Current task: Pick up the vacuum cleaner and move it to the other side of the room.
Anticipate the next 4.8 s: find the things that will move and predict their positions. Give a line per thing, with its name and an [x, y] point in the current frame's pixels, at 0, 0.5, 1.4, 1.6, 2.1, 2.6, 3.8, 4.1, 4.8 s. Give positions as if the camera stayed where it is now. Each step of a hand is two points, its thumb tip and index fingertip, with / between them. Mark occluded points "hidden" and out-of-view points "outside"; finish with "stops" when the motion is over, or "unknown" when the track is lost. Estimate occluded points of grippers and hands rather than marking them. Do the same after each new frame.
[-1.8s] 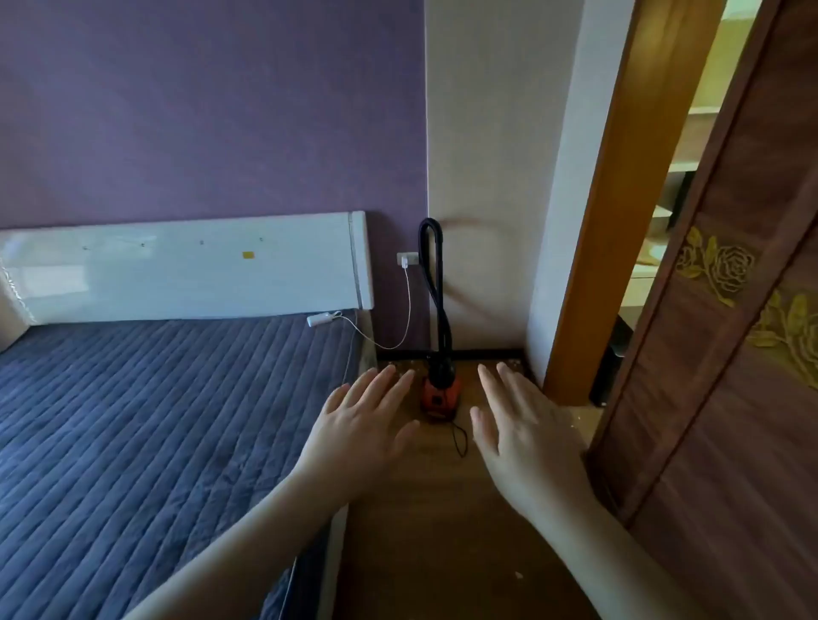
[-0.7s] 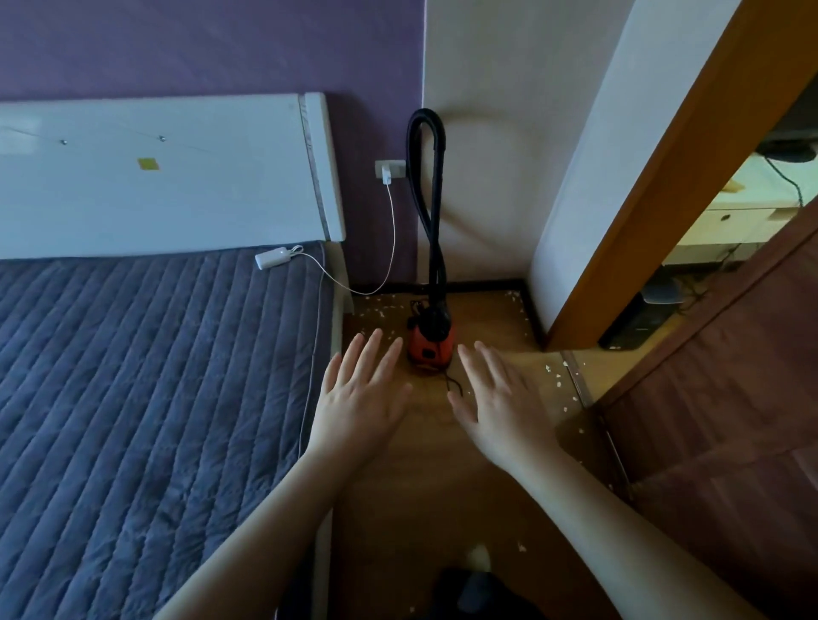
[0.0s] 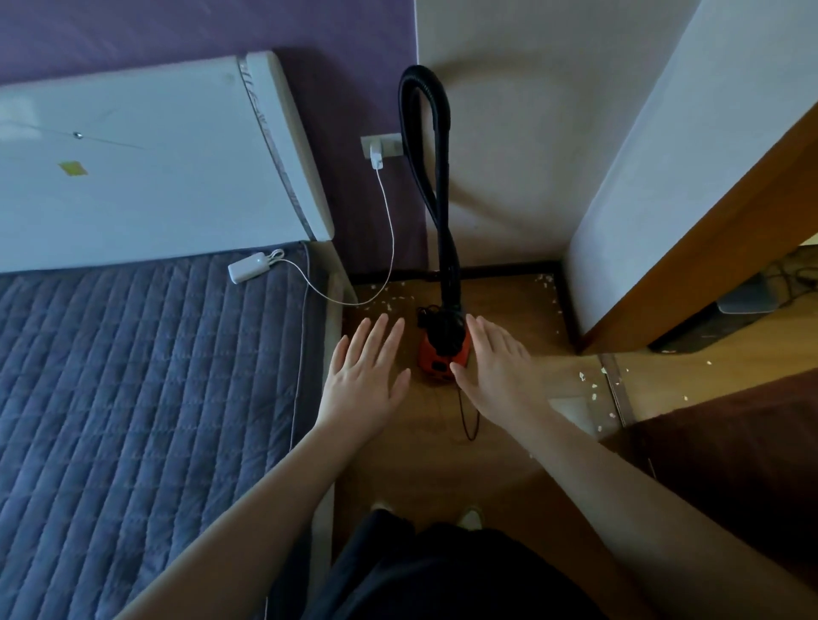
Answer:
red and black vacuum cleaner: [444, 345] [444, 345] [444, 345] [444, 345] [449, 341] [448, 345] [524, 323] [544, 320] [471, 389]
black vacuum wand with hose: [442, 198] [442, 198] [442, 198] [442, 198] [442, 198] [443, 241] [506, 149] [486, 135] [292, 247]
black power cord with plug: hidden hidden hidden hidden [438, 317] [440, 315] [513, 267] [523, 253] [407, 348]
left hand: [409, 364]/[396, 316] [399, 278]/[391, 242] [425, 301]/[423, 280] [427, 306]/[426, 286] [430, 289]/[425, 270] [451, 243]/[444, 231] [510, 186]/[502, 179] [498, 189]/[493, 185] [356, 313]/[344, 306]
right hand: [452, 360]/[473, 314] [437, 292]/[454, 261] [435, 334]/[457, 321] [434, 336]/[454, 323] [438, 331]/[447, 335] [440, 332]/[448, 330] [523, 290]/[531, 296] [539, 276]/[550, 283] [440, 368]/[445, 353]

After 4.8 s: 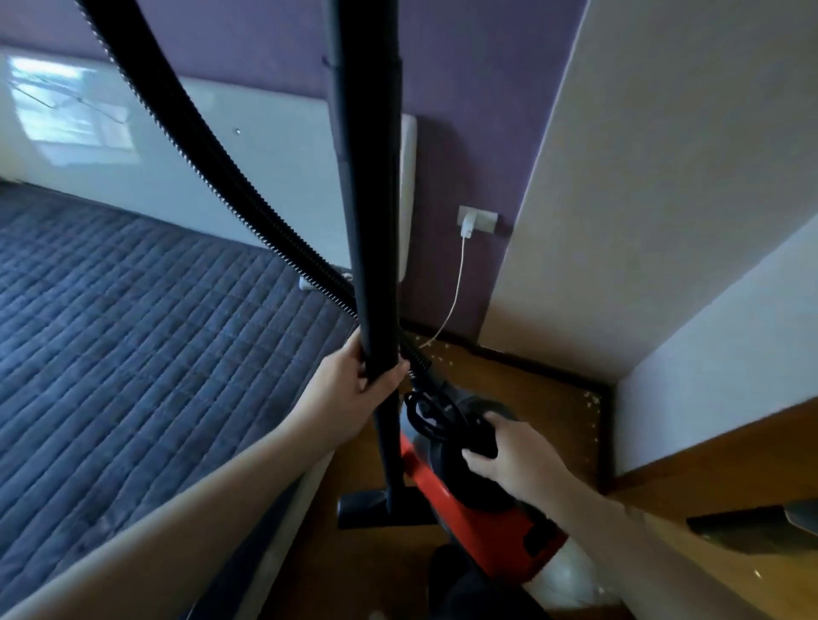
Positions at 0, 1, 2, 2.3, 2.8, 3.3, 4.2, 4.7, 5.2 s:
red and black vacuum cleaner: [479, 483] outside hidden hidden hidden hidden hidden hidden hidden
black power cord with plug: [435, 415] outside hidden hidden hidden hidden hidden hidden hidden
left hand: [405, 366]/[397, 355] outside unknown
right hand: [459, 449]/[469, 436] outside unknown

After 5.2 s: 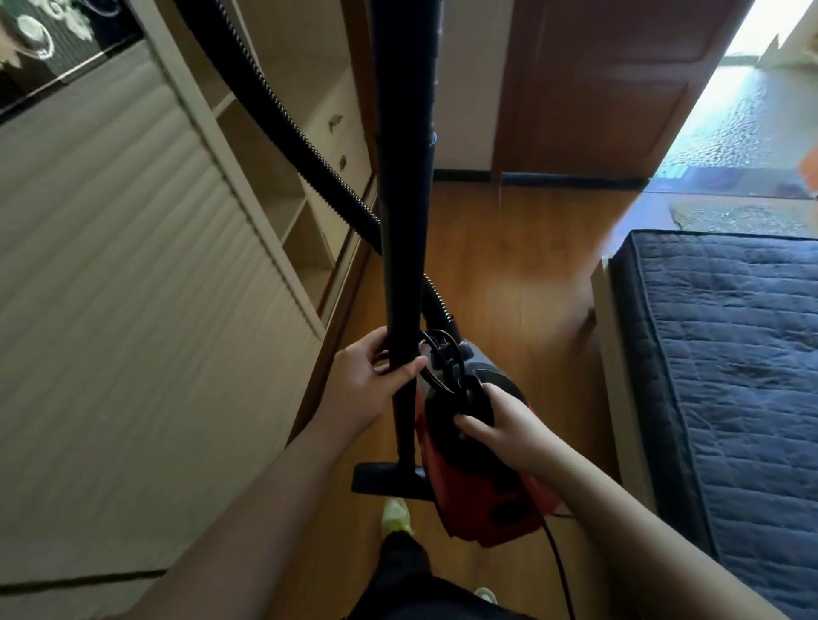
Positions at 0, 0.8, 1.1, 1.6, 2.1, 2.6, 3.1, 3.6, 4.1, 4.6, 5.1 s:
red and black vacuum cleaner: [479, 445] [500, 217] [541, 154] [550, 107] [600, 80] [682, 48] [745, 49] outside outside outside outside
black vacuum wand with hose: [404, 262] [485, 79] [537, 40] [559, 5] outside outside outside outside outside outside outside
black power cord with plug: [442, 362] [494, 168] [537, 113] [552, 79] [614, 50] [700, 23] [775, 29] outside outside outside outside
left hand: [424, 360]/[423, 343] [480, 141]/[482, 132] [532, 88]/[532, 81] [547, 48]/[548, 42] [609, 25]/[613, 20] [697, 4]/outside outside outside outside outside outside
right hand: [456, 416]/[460, 399] [498, 194]/[503, 194] [536, 136]/[541, 135] [549, 93]/[554, 96] [606, 63]/[611, 67] [690, 35]/[695, 39] [759, 38]/[765, 45] outside outside outside outside

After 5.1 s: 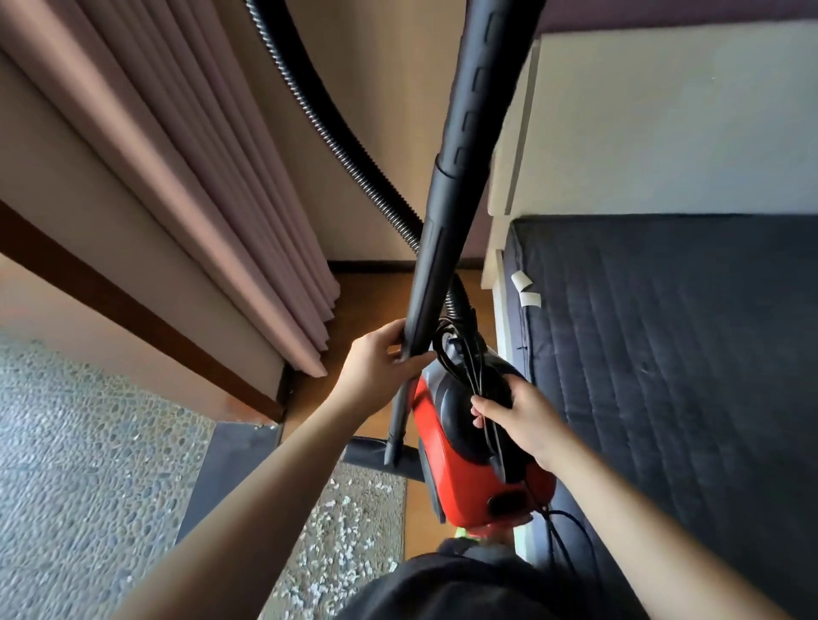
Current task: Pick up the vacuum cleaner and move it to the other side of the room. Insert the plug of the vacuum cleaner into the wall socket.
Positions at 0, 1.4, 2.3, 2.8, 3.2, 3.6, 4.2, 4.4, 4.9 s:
red and black vacuum cleaner: [478, 441] [450, 235] [431, 293] [435, 313] [424, 318] stops
black vacuum wand with hose: [433, 268] outside [412, 132] [410, 181] [410, 197] [410, 200] [415, 123] stops
black power cord with plug: [458, 350] [429, 176] [418, 261] [420, 290] [414, 288] [413, 295] [432, 311] [443, 310] [450, 292]
left hand: [431, 356]/[423, 338] [411, 161]/[404, 159] [399, 215]/[399, 213] [402, 224]/[398, 221] [409, 219]/[404, 214] [410, 219]/[404, 213] [407, 272]/[406, 272] [415, 303]/[419, 304] [452, 288]/[451, 298]
right hand: [474, 400]/[476, 397] [438, 195]/[440, 196] [430, 276]/[427, 269] [433, 300]/[432, 294] [425, 301]/[423, 296] [427, 307]/[428, 298] [440, 310]/[438, 307] [450, 309]/[449, 306] [453, 294]/[453, 294]

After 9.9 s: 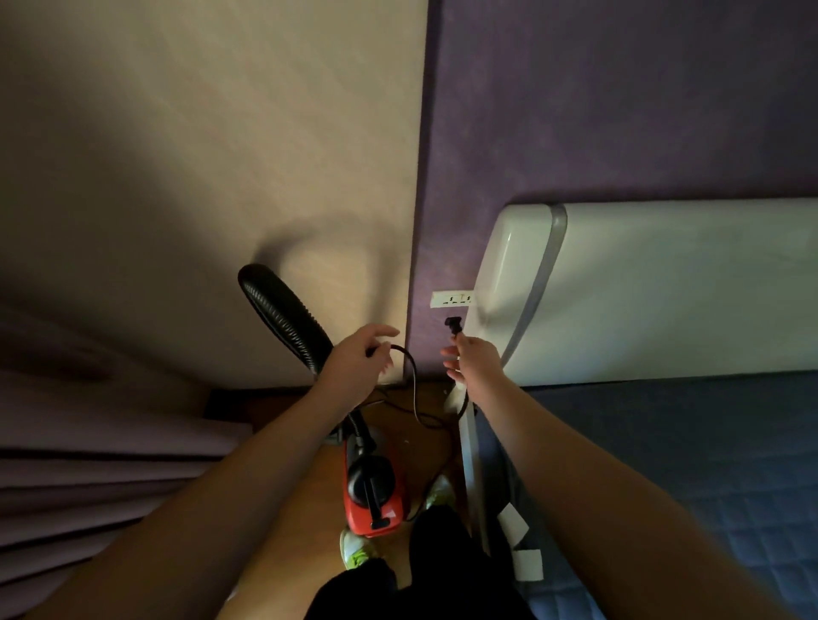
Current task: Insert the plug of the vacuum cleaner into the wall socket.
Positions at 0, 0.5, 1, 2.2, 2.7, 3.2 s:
black power cord with plug: [454, 325] [458, 312] [451, 310] stops
left hand: [388, 341]/[399, 331] [398, 334]/[410, 329] [392, 327]/[402, 323] [396, 332]/[394, 337] [395, 354]/[398, 353] [335, 414]/[312, 402]
right hand: [454, 338]/[447, 343] [460, 324]/[447, 326] [456, 327]/[447, 324] [442, 335]/[445, 317] [411, 366]/[414, 366] [409, 417]/[403, 399]

